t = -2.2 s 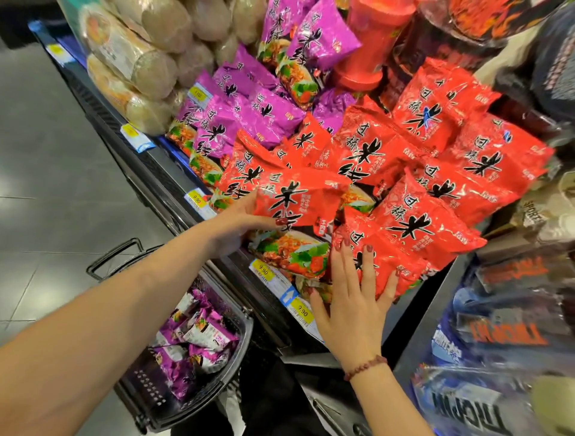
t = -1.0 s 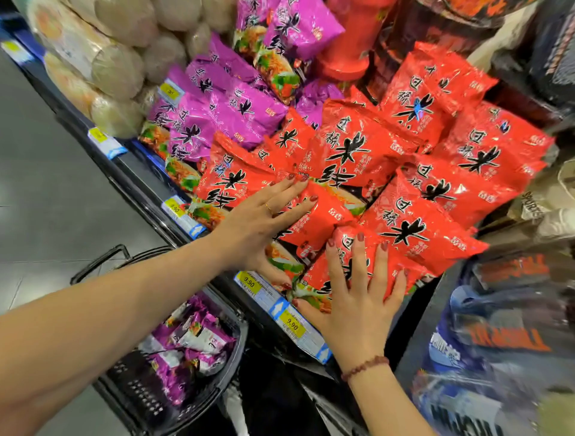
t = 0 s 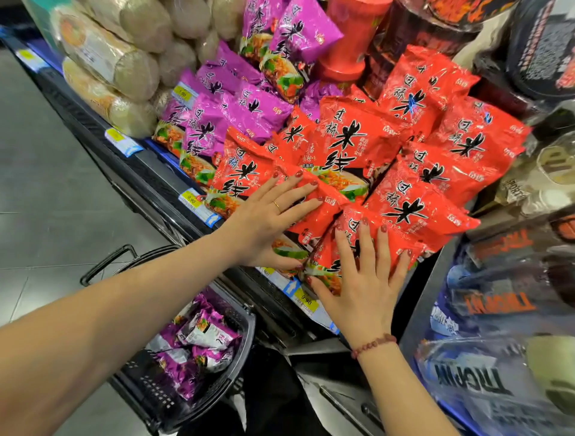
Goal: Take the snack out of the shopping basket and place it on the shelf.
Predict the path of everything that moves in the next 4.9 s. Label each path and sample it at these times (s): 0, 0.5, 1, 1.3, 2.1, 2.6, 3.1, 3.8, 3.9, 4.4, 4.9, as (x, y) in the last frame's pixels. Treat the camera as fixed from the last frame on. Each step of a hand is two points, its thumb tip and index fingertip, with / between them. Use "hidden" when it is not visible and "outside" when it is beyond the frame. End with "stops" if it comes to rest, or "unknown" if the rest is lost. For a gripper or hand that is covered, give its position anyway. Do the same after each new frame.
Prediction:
red rice noodle packet: (299, 220) (293, 230) (309, 213) (300, 216) (301, 222) stops
red rice noodle packet: (346, 148) (346, 148) (346, 148) (346, 148) (357, 145) (360, 133) (357, 149) (355, 148) (352, 145) (348, 155) hidden
left hand: (302, 259)/(317, 196) (282, 282)/(302, 214) (303, 259)/(327, 195) (292, 266)/(317, 204) (289, 266)/(314, 210) (290, 265)/(312, 210) (290, 266)/(312, 210) (290, 263)/(309, 216) (289, 254)/(303, 214) (153, 261)/(157, 238) (77, 349)/(68, 338)
right hand: (317, 272)/(344, 227) (300, 280)/(322, 229) (313, 261)/(332, 213) (328, 230)/(345, 196) (355, 141)/(377, 113) (366, 131)/(390, 106) (352, 157)/(349, 85) (344, 161)/(340, 105) (339, 159)/(335, 106) (198, 228)/(199, 202) (170, 297)/(173, 277)

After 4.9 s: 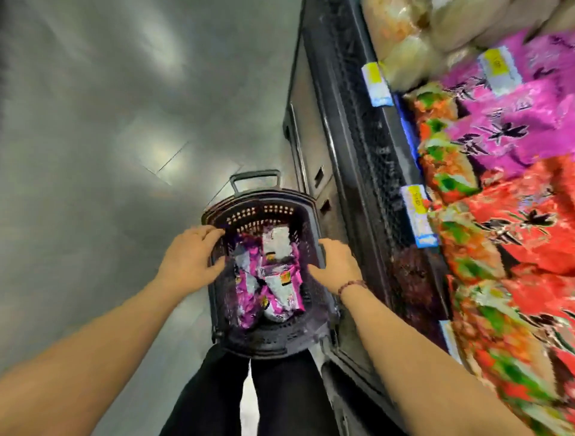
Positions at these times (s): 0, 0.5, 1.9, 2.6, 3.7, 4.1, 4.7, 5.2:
purple rice noodle packet: (277, 244) (277, 244) (250, 238) (244, 242) (238, 212) (222, 164) (338, 80) (470, 31)
purple rice noodle packet: (284, 286) (284, 286) (284, 286) (277, 289) (280, 224) (270, 189) (407, 137) outside
left hand: (225, 258)/(218, 237) (228, 260)/(217, 246) (247, 239)/(247, 244) (244, 253)/(239, 239) (236, 222)/(238, 208) (216, 190)/(225, 168) (341, 100)/(334, 83) (448, 41)/(449, 28)
right hand: (308, 265)/(318, 245) (271, 253)/(285, 242) (255, 247)/(250, 249) (273, 278)/(292, 273) (268, 244)/(292, 223) (278, 193)/(294, 192) (432, 100)/(439, 122) outside

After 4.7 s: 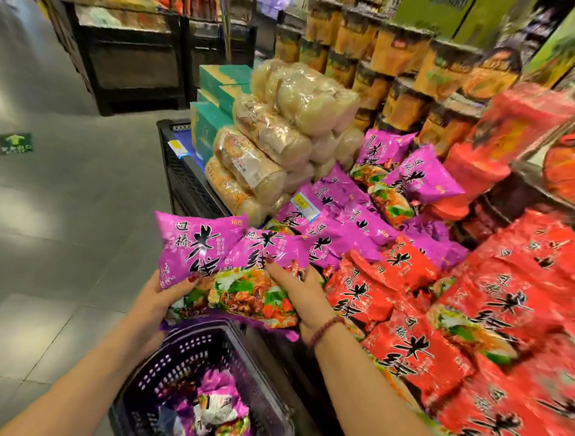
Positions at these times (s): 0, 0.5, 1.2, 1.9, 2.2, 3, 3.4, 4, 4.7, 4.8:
purple rice noodle packet: (199, 265) (278, 207) (306, 201) (375, 176) (410, 192) (402, 199) (399, 194) (387, 201) hidden hidden
purple rice noodle packet: (261, 279) (376, 167) (361, 169) (361, 165) (361, 164) (361, 164) (361, 164) (361, 164) hidden hidden
left hand: (204, 282)/(199, 261) (259, 218)/(258, 207) (294, 214)/(276, 206) (361, 184)/(350, 174) (375, 222)/(379, 180) (387, 231)/(392, 176) (371, 212)/(368, 184) (205, 268)/(203, 253) (138, 414)/(130, 395) (140, 419)/(130, 397)
right hand: (259, 262)/(280, 253) (366, 175)/(388, 175) (360, 170)/(372, 185) (366, 191)/(365, 189) (392, 202)/(397, 219) (415, 185)/(451, 177) (394, 197)/(414, 178) (254, 268)/(262, 246) (212, 398)/(220, 382) (214, 403)/(222, 386)

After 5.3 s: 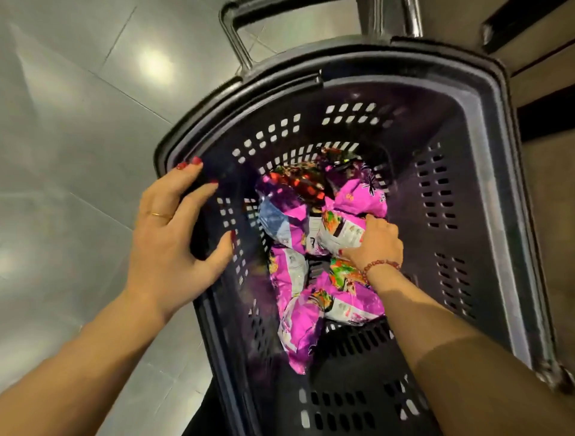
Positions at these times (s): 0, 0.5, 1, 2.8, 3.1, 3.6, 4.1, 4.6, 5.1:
purple rice noodle packet: (344, 230) (349, 223) (323, 211) (313, 215) (265, 251) hidden hidden hidden hidden
purple rice noodle packet: (355, 184) (355, 184) hidden (366, 199) (431, 212) hidden hidden hidden hidden
left hand: (228, 225)/(210, 183) (239, 234)/(221, 192) (285, 199)/(295, 190) (317, 237)/(307, 218) unknown
right hand: (338, 248)/(363, 221) (378, 260)/(372, 252) (377, 225)/(363, 217) (365, 216)/(368, 217) (453, 242)/(467, 208) unknown

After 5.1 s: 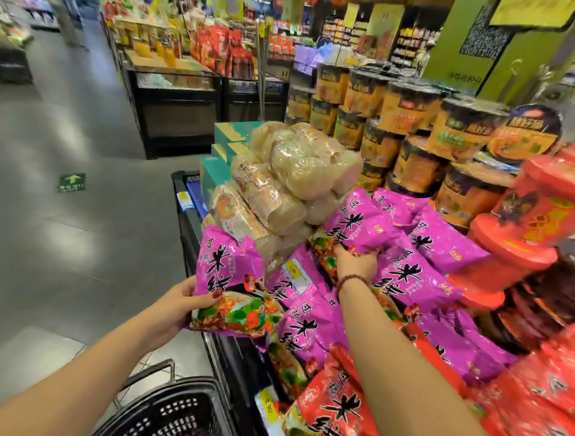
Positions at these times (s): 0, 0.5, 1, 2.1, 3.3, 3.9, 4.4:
purple rice noodle packet: (234, 286) (252, 283) (271, 280) (285, 273) (288, 279) (294, 281) (294, 281)
left hand: (224, 307)/(227, 283) (247, 293)/(243, 257) (257, 290)/(270, 265) (284, 311)/(272, 268) (271, 319)/(286, 281) (162, 376)/(169, 345) outside
right hand: (335, 245)/(354, 254) (341, 247)/(380, 231) (292, 252)/(292, 264) (328, 263)/(333, 277) (299, 270)/(303, 249) (205, 349)/(214, 324) outside/(172, 422)

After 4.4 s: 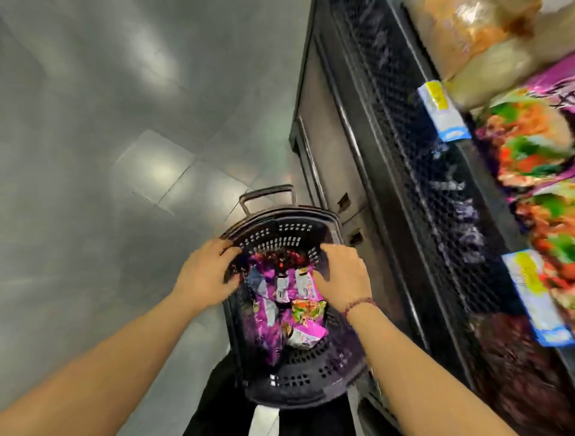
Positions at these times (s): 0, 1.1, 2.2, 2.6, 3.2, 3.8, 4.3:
purple rice noodle packet: (270, 342) (276, 320) (235, 269) (212, 281) (203, 281) (227, 289) (307, 267)
purple rice noodle packet: (265, 313) (265, 313) (265, 313) (265, 317) (268, 323) (301, 283) (437, 278)
left hand: (239, 277)/(236, 257) (239, 302)/(227, 276) (237, 261)/(227, 252) (214, 276)/(208, 265) (208, 274)/(198, 270) (226, 271)/(226, 271) (284, 216)/(306, 218)
right hand: (313, 268)/(321, 244) (283, 323)/(282, 321) (275, 312)/(276, 292) (266, 313)/(275, 307) (269, 317)/(270, 314) (320, 287)/(317, 277) (434, 264)/(395, 231)

